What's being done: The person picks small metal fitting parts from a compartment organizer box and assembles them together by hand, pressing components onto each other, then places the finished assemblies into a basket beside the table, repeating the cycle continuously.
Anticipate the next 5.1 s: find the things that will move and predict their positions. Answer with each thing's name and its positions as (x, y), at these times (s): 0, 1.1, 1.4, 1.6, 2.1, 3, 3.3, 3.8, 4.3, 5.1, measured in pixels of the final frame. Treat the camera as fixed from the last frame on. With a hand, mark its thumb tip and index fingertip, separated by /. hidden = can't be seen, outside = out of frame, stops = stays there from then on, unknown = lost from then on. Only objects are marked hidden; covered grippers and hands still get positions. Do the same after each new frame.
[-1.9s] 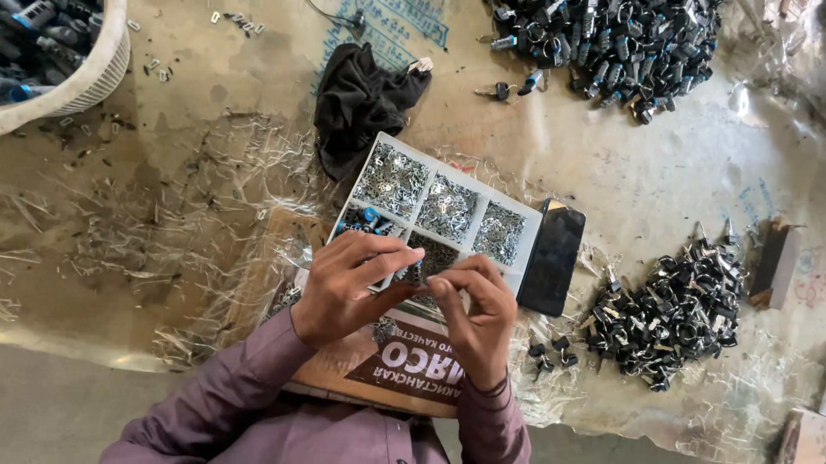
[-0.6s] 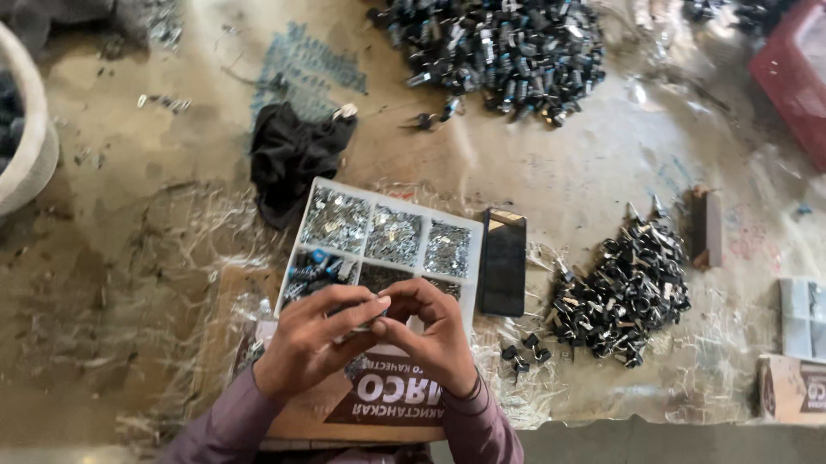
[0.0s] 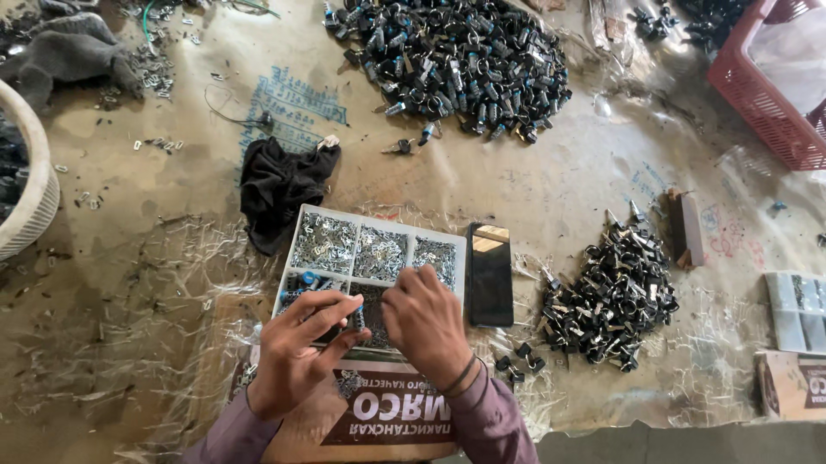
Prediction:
grey lock cylinder with blue cap: (356, 317) (373, 343) (374, 347) (375, 348) (372, 355) (375, 352) (376, 355) (375, 363) stops
left hand: (356, 333)/(358, 300) (380, 358)/(373, 325) (380, 360)/(376, 329) (379, 362)/(377, 328) (376, 363)/(378, 334) (383, 369)/(377, 333) (382, 370)/(376, 336) (381, 374)/(375, 344) stops
right hand: (383, 307)/(389, 303) (397, 343)/(390, 340) (394, 344)/(393, 338) (392, 345)/(390, 340) (386, 354)/(386, 344) (401, 323)/(405, 316) (391, 322)/(396, 321) (391, 351)/(390, 355) (387, 361)/(397, 344) (390, 326)/(394, 322)

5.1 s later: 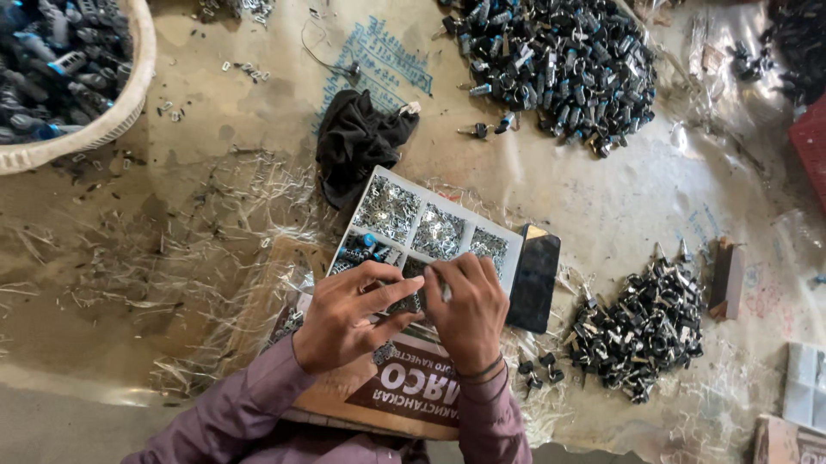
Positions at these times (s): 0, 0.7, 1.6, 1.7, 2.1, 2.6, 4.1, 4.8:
grey lock cylinder with blue cap: (413, 300) (411, 302) (409, 298) (409, 297) (408, 295) (408, 298) (442, 437) (343, 394)
left hand: (413, 315)/(418, 280) (414, 318)/(419, 280) (409, 311)/(414, 280) (411, 310)/(415, 278) (407, 304)/(415, 276) (408, 308)/(417, 278) (427, 449)/(450, 418) (349, 413)/(341, 373)
right hand: (427, 272)/(431, 270) (425, 274)/(428, 267) (425, 297)/(424, 294) (424, 296)/(423, 293) (423, 293)/(423, 288) (415, 296)/(423, 288) (441, 446)/(445, 405) (353, 426)/(396, 369)

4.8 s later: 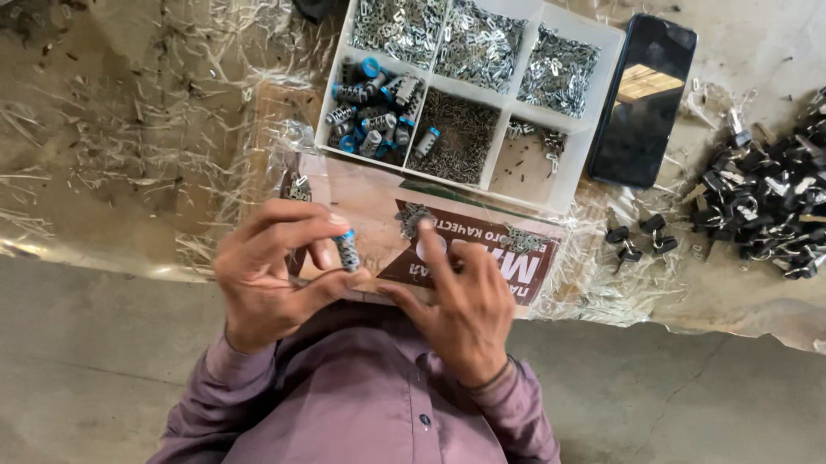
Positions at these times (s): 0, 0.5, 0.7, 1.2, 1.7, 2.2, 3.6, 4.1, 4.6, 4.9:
grey lock cylinder with blue cap: (347, 251) (382, 257) (396, 264) (403, 271) (403, 281) (454, 317) (417, 277) (457, 316) (450, 306) (452, 310)
left hand: (360, 273)/(339, 226) (388, 278)/(380, 231) (403, 286)/(396, 239) (407, 292)/(402, 247) (406, 301)/(402, 254) (449, 340)/(464, 291) (412, 300)/(418, 250) (445, 342)/(462, 296) (443, 331)/(456, 285) (442, 330)/(457, 287)
right hand: (386, 290)/(430, 228) (409, 292)/(457, 235) (403, 292)/(432, 226) (412, 287)/(458, 228) (420, 305)/(433, 280) (452, 347)/(456, 336) (428, 277)/(464, 221) (479, 334)/(484, 331) (489, 308)/(504, 306) (466, 314)/(477, 306)

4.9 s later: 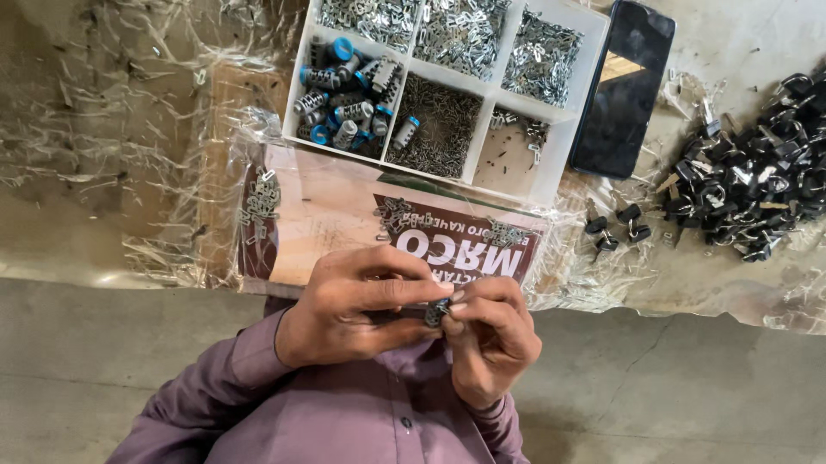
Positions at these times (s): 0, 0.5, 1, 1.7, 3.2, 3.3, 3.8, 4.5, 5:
grey lock cylinder with blue cap: (436, 312) (435, 306) (426, 295) (444, 307) (222, 237) (221, 234) (262, 252) (355, 293) (356, 286)
left hand: (426, 332)/(442, 290) (419, 320)/(442, 284) (421, 318)/(434, 272) (431, 328)/(453, 286) (242, 255)/(193, 209) (239, 253)/(194, 207) (285, 279)/(251, 228) (357, 317)/(351, 269) (354, 306)/(354, 261)
right hand: (449, 313)/(460, 306) (454, 308)/(459, 288) (424, 308)/(450, 262) (456, 311)/(481, 316) (284, 279)/(307, 206) (298, 280)/(319, 210) (352, 292)/(327, 272) (379, 289)/(386, 286) (384, 289)/(392, 276)

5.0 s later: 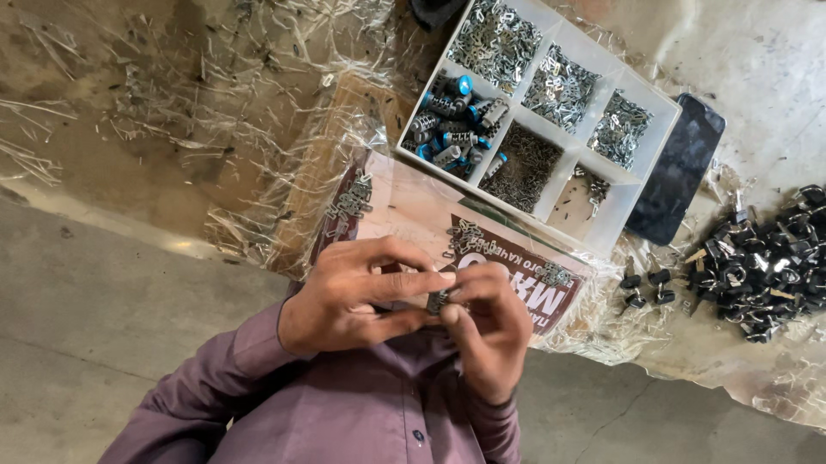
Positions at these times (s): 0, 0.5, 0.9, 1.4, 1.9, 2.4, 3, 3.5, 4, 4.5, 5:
grey lock cylinder with blue cap: (438, 300) (320, 236) (372, 275) (448, 312) (453, 314) (465, 318) (465, 300) (480, 313) (480, 313) (488, 321) (477, 307)
left hand: (426, 319)/(447, 278) (329, 254)/(311, 205) (373, 289)/(370, 250) (435, 330)/(455, 291) (440, 327)/(465, 294) (448, 335)/(478, 296) (456, 318)/(474, 278) (471, 330)/(492, 292) (468, 332)/(490, 294) (478, 343)/(497, 303) (470, 326)/(488, 285)
right hand: (446, 308)/(455, 297) (340, 285)/(368, 223) (404, 335)/(398, 305) (471, 323)/(492, 321) (464, 321)/(467, 317) (468, 323)/(475, 306) (461, 320)/(516, 281) (460, 333)/(477, 312) (443, 324)/(500, 277) (487, 326)/(506, 324) (506, 286)/(535, 276)

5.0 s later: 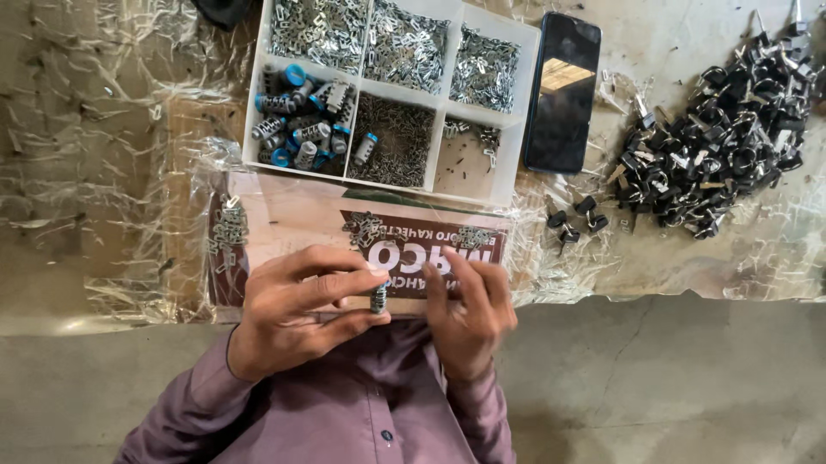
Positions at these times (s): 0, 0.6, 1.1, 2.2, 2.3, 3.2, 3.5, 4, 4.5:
grey lock cylinder with blue cap: (378, 298) (393, 296) (399, 305) (406, 309) (406, 310) (398, 274) (408, 280) (409, 282) (367, 270)
pair of black-headed keys: (561, 226) (561, 226) (561, 226) (561, 226) (561, 226) (557, 229) (480, 286) (443, 277) (524, 273)
left hand: (380, 318)/(379, 273) (393, 318)/(395, 274) (399, 325)/(400, 284) (400, 327)/(408, 286) (400, 330)/(407, 289) (389, 284)/(401, 265) (400, 289)/(409, 266) (402, 289)/(407, 266) (360, 284)/(365, 255)
right hand: (422, 263)/(445, 245) (399, 318)/(437, 276) (398, 319)/(427, 276) (421, 321)/(428, 304) (425, 321)/(435, 287) (552, 241)/(564, 233) (478, 297)/(486, 276) (444, 287)/(449, 265) (531, 286)/(551, 254)

